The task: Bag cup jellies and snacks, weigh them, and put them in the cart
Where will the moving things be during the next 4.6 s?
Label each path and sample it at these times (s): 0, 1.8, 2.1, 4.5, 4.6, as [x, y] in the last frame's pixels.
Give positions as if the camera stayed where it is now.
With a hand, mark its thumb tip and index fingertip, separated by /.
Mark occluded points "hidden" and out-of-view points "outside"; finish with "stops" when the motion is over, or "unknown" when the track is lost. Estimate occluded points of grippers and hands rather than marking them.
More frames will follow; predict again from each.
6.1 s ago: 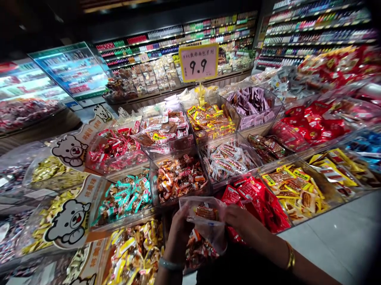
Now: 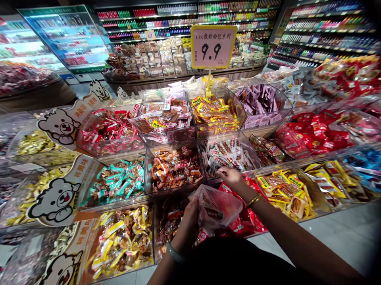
clear plastic bag: [215, 208] [207, 207] [207, 208] stops
small white-wrapped snack stick: [221, 173] [209, 201] hidden hidden hidden
right hand: [218, 171]/[217, 175] [215, 203]/[207, 195] [216, 210]/[206, 197] [216, 214]/[208, 205] [217, 215]/[208, 207]

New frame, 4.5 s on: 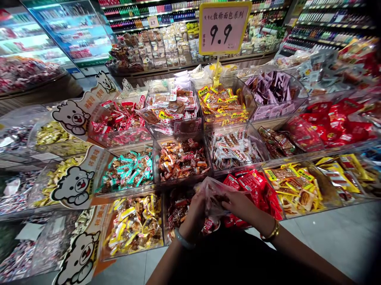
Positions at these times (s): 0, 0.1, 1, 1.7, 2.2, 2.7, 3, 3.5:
clear plastic bag: [215, 198] [215, 198] [221, 202] [221, 200] [217, 201] [218, 203] [216, 205] [215, 239]
small white-wrapped snack stick: hidden hidden [243, 154] [233, 174] [217, 200] hidden hidden hidden
right hand: [223, 203]/[214, 194] [224, 204]/[215, 196] [239, 159]/[242, 152] [230, 177]/[228, 179] [224, 205]/[218, 197] [247, 211]/[245, 213] [240, 218]/[240, 220] [256, 261]/[253, 258]

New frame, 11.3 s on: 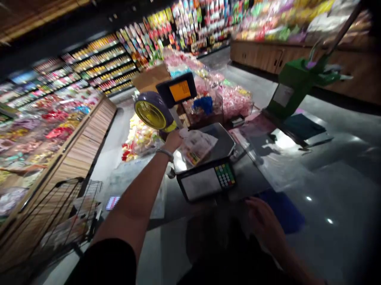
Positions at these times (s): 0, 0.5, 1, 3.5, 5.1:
clear plastic bag: [196, 146] [195, 149] [195, 148] [193, 146] [172, 235]
left hand: [186, 139]/[186, 138] [179, 154]/[170, 143] [206, 232]/[203, 219] [177, 127]/[180, 128] [146, 230]/[141, 229]
right hand: [252, 215]/[248, 206] [242, 203]/[236, 193] [229, 195]/[223, 182] [254, 175]/[249, 174] [214, 187]/[211, 179]

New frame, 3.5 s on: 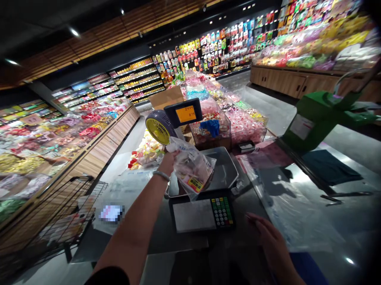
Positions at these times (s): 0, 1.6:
clear plastic bag: [193, 168] outside
left hand: [177, 147]/[180, 148] [98, 282]/[97, 276]
right hand: [256, 220]/[250, 216] [201, 229]/[200, 215]

